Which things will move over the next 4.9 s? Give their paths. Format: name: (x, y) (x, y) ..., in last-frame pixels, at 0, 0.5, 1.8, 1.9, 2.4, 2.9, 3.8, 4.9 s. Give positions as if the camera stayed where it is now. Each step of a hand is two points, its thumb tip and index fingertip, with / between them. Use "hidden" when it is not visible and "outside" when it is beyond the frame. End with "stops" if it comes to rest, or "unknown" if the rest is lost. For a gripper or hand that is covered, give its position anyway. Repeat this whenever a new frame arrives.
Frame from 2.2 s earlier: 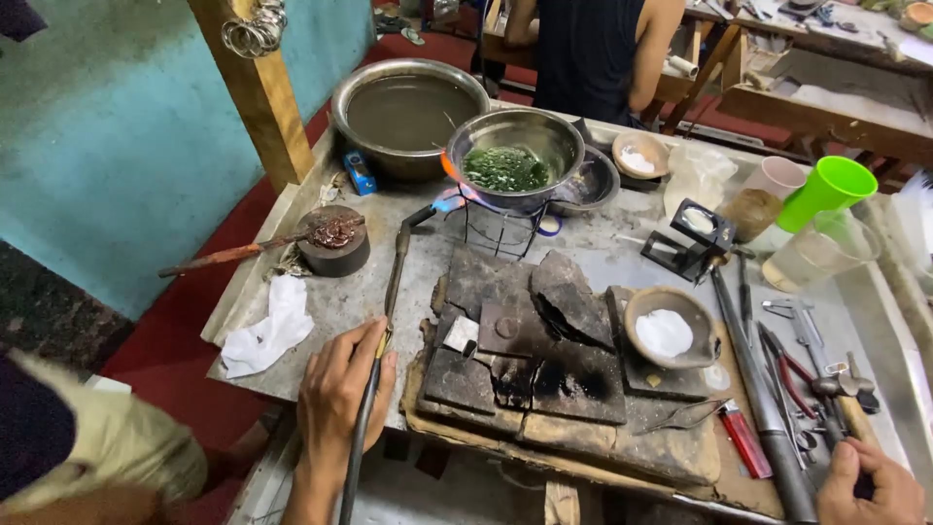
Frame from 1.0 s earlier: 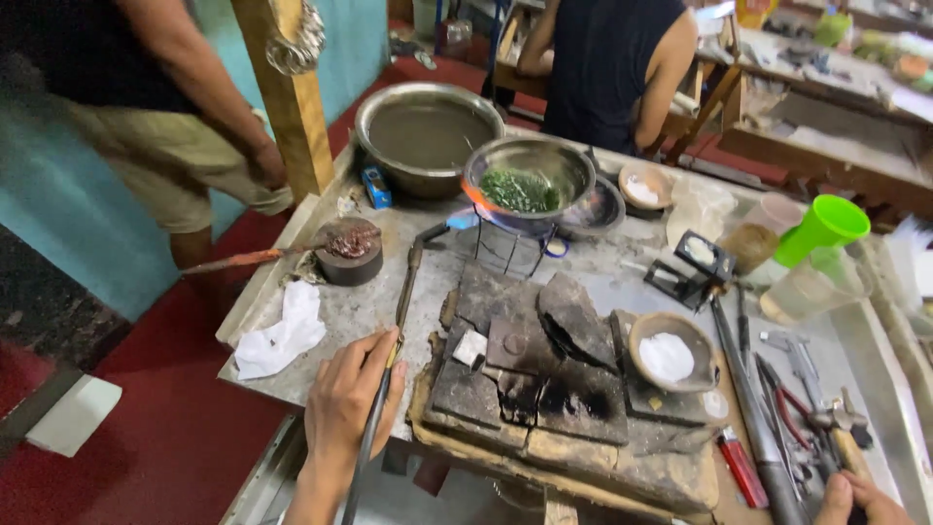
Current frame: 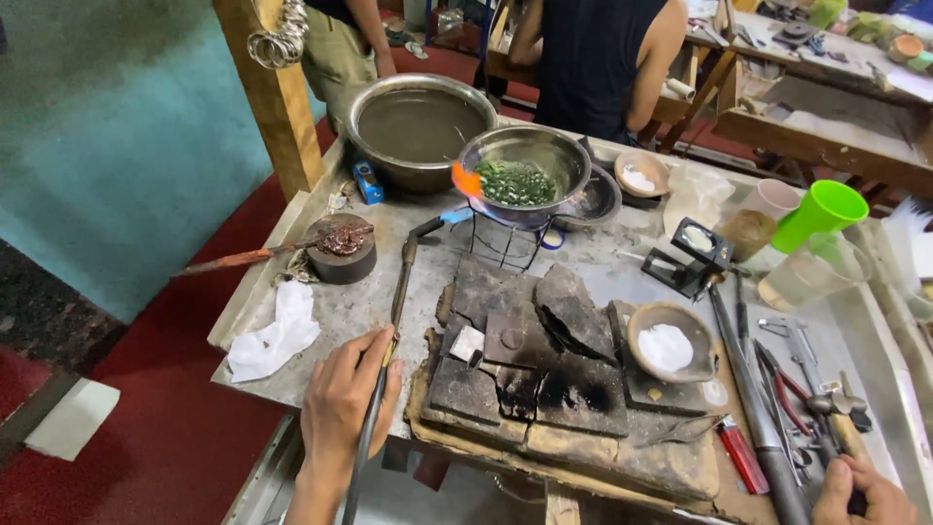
right hand: (836, 458)/(843, 466) (837, 462)/(844, 460) (847, 461)/(847, 459) (840, 463)/(844, 461) (842, 465)/(840, 471) (836, 465)/(833, 477) (846, 471)/(853, 463) (789, 465)/(806, 485)

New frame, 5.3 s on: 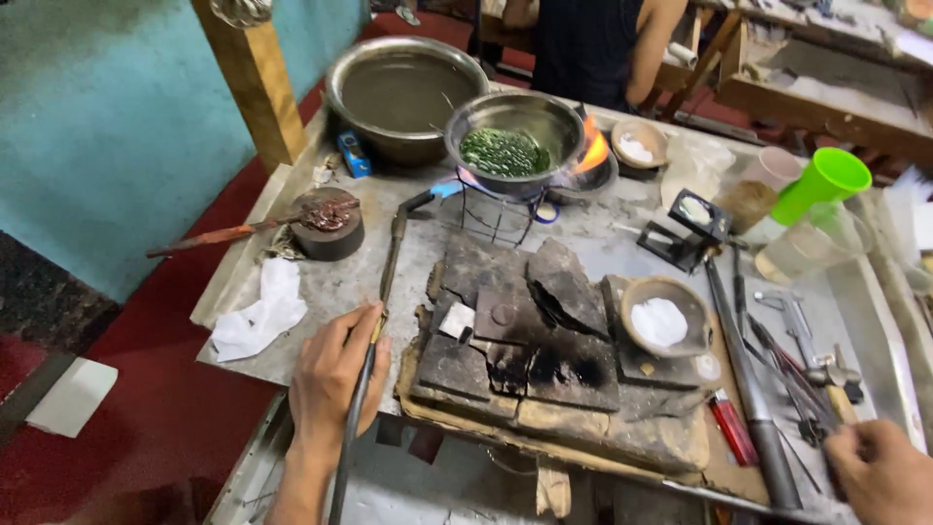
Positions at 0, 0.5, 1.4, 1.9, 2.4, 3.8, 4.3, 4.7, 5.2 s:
gas torch with hose: (386, 287) (378, 289) (383, 284) (374, 280) (372, 277) (370, 280) (370, 281) (360, 281) (356, 279)
long metal tweezers: (799, 391) (846, 396) (676, 137) (542, 143) (533, 126) (584, 104) (469, 27) hidden hidden
small silver ring: hidden hidden hidden hidden hidden (506, 130) (407, 52) hidden hidden
left hand: (383, 341)/(379, 306) (381, 343)/(373, 307) (384, 337)/(377, 302) (378, 328)/(363, 299) (375, 327)/(363, 297) (373, 333)/(365, 298) (378, 333)/(370, 298) (369, 330)/(364, 298) (365, 327)/(362, 297)
right hand: (836, 435)/(846, 437) (876, 374)/(867, 361) (659, 146)/(658, 120) (537, 157)/(534, 137) (542, 134)/(538, 111) (593, 91)/(594, 94) (454, 12)/(460, 7) (367, 81)/(382, 83) (368, 82)/(387, 92)

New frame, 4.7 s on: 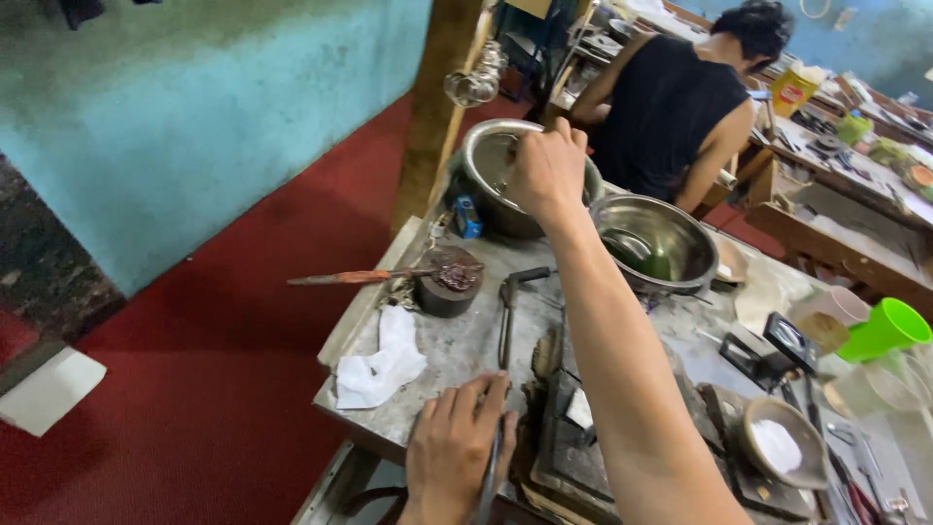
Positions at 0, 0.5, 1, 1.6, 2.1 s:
gas torch with hose: (504, 357) (502, 355) (503, 355) (516, 367) (528, 378)
long metal tweezers: hidden hidden hidden (712, 210) (790, 516)
small silver ring: hidden hidden hidden (623, 213) (679, 472)
left hand: (511, 411)/(505, 376) (510, 407)/(504, 374) (511, 407)/(504, 372) (518, 422)/(513, 384) (525, 432)/(519, 393)
right hand: (517, 164)/(528, 168) (513, 164)/(524, 175) (526, 164)/(532, 172) (719, 202)/(715, 199) outside/(800, 511)

